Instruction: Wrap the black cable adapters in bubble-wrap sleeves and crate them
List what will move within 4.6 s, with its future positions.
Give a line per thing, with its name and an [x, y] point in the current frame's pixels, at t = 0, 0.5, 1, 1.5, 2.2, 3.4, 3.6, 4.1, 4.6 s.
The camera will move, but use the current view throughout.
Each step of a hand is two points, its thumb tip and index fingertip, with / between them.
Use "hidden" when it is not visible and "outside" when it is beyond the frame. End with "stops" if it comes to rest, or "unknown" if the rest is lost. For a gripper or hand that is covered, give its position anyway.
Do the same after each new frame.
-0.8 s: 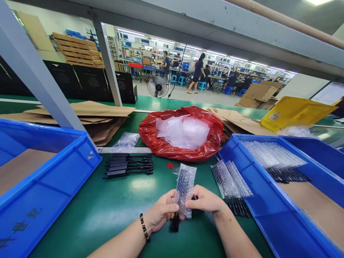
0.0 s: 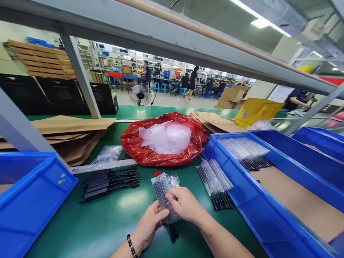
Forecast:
black cable adapter: [168, 208] [212, 193] hidden hidden hidden hidden hidden hidden hidden
bubble-wrap sleeve: [164, 196] [206, 176] hidden hidden hidden hidden hidden hidden hidden
bunch of bubble-wrapped adapters: [216, 183] [216, 183] [216, 183] [213, 184] [211, 184] [207, 216] [210, 219] [212, 217] [290, 164]
green utility knife: hidden [231, 188] [213, 213] hidden hidden [159, 203] stops
left hand: [171, 209]/[172, 202] [172, 207]/[172, 208] [164, 199]/[165, 203] [197, 190]/[196, 183] [200, 177]/[202, 177] [194, 169]/[199, 173] [191, 167]/[196, 171] [195, 169]/[197, 172] [196, 169]/[196, 172]
right hand: [169, 194]/[173, 202] [204, 175]/[205, 175] [185, 207]/[186, 203] [214, 176]/[221, 167] [212, 166]/[218, 159] [228, 245]/[211, 194] [235, 253]/[214, 197] [242, 250]/[217, 196] [304, 190]/[314, 158]

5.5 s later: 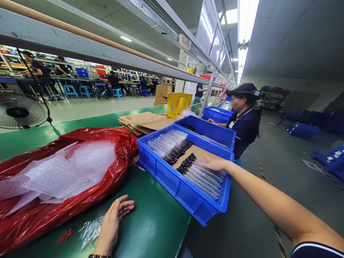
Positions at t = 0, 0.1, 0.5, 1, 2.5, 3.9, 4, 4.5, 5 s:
bunch of bubble-wrapped adapters: [199, 172] [199, 172] [199, 172] [201, 171] hidden hidden hidden hidden [183, 181]
green utility knife: outside outside outside outside outside hidden hidden hidden [135, 213]
left hand: [120, 197]/[127, 196] [120, 197]/[127, 196] [120, 198]/[128, 196] [124, 199]/[130, 197] outside outside outside outside outside
right hand: [198, 166]/[203, 155] [197, 163]/[202, 156] [198, 161]/[203, 156] [198, 160]/[202, 155] outside outside outside outside [94, 229]/[104, 224]

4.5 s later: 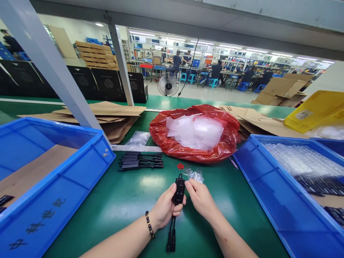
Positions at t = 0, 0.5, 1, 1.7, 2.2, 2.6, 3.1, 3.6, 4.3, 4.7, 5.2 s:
green utility knife: hidden [226, 192] [223, 189] [219, 185] [208, 195] [210, 213] [212, 211] hidden hidden [290, 209] [222, 184]
black cable adapter: [179, 193] [176, 187] [177, 181] [185, 192] [185, 193] [181, 189] [188, 189] [182, 202] [182, 193] [249, 195] [262, 196]
bubble-wrap sleeve: hidden hidden [209, 136] [212, 163] [195, 169] [188, 175] [197, 181] [186, 199] [182, 190] [241, 184] [256, 188]
left hand: [177, 182]/[183, 192] [181, 198]/[181, 186] [182, 189]/[181, 186] [187, 202]/[188, 199] [186, 201]/[186, 178] [185, 194]/[185, 183] [188, 201]/[189, 190] [190, 207]/[192, 203] [189, 201]/[192, 195] [188, 197]/[190, 199] [190, 200]/[189, 202]
right hand: [185, 182]/[190, 194] [197, 174]/[201, 177] [211, 142]/[209, 138] [214, 163]/[225, 155] [199, 177]/[210, 162] [189, 187]/[191, 194] [198, 185]/[203, 192] [188, 200]/[194, 205] [187, 193]/[191, 201] [248, 190]/[244, 188] [261, 177]/[257, 176]

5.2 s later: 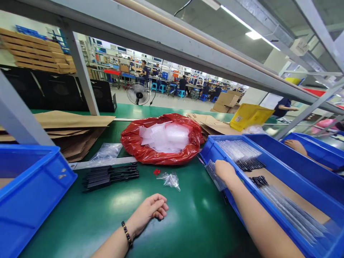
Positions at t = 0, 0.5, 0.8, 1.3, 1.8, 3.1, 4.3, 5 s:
green utility knife: [192, 179] [150, 172] [145, 173] hidden hidden hidden hidden hidden
black cable adapter: hidden [100, 185] [100, 188] [153, 182] [156, 183] [157, 198] [153, 185] [154, 186]
left hand: [167, 199]/[166, 202] [166, 216]/[164, 221] [167, 217]/[165, 222] [155, 189]/[157, 190] [154, 187]/[158, 187] [153, 186]/[163, 200] [157, 193]/[156, 190] [159, 194]/[158, 190]
right hand: [218, 167]/[216, 167] [127, 179]/[126, 179] [121, 183]/[122, 182] [164, 194]/[167, 196] [159, 204]/[165, 207] [163, 185]/[167, 194] [154, 144]/[160, 137] [175, 145]/[175, 145]

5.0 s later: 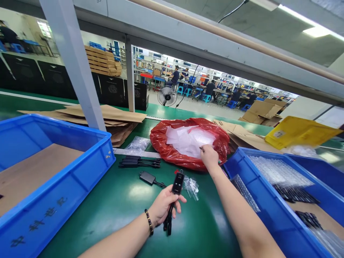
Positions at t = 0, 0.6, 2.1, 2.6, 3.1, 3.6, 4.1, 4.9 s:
green utility knife: hidden hidden hidden [210, 194] [203, 194] [204, 193] hidden hidden
black cable adapter: [177, 185] [180, 188] [185, 192] [189, 196] [188, 193] [189, 196] [183, 188] [187, 195]
bubble-wrap sleeve: [197, 148] [191, 172] [196, 187] [215, 166] [206, 173] [206, 175] [191, 175] [191, 188]
left hand: [182, 194]/[180, 190] [183, 198]/[183, 193] [185, 202]/[188, 198] [186, 206]/[188, 204] [187, 202]/[186, 201] [187, 206]/[187, 204] [184, 197]/[182, 180] [187, 206]/[190, 194]
right hand: [201, 150]/[200, 150] [202, 171]/[204, 164] [205, 180]/[204, 169] [213, 172]/[213, 178] [206, 177]/[205, 187] [208, 175]/[207, 186] [189, 191]/[192, 200] [191, 194]/[196, 205]

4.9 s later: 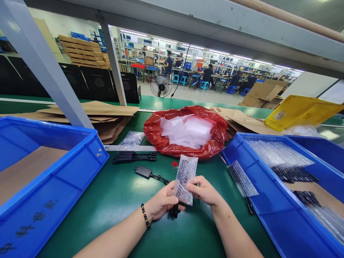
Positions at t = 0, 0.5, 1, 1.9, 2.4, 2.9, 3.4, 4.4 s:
black cable adapter: [181, 186] [179, 195] [183, 187] [223, 186] [243, 186] stops
bubble-wrap sleeve: [185, 179] [182, 196] [183, 184] [223, 180] [243, 178] stops
black cable adapter: [145, 172] [145, 172] [145, 172] [145, 172] [148, 172] [174, 176] [179, 180] [180, 180]
left hand: [181, 197]/[185, 184] [186, 206]/[187, 198] [184, 198]/[184, 189] [186, 220]/[186, 219] [183, 206]/[182, 209] [175, 183]/[173, 179] [182, 190]/[181, 185] [183, 192]/[182, 185]
right hand: [185, 186]/[191, 196] [185, 177]/[185, 186] [186, 184]/[186, 191] [212, 164]/[212, 165] [163, 175]/[163, 177] [177, 199]/[181, 201] [190, 174]/[187, 179] [189, 172]/[188, 181]

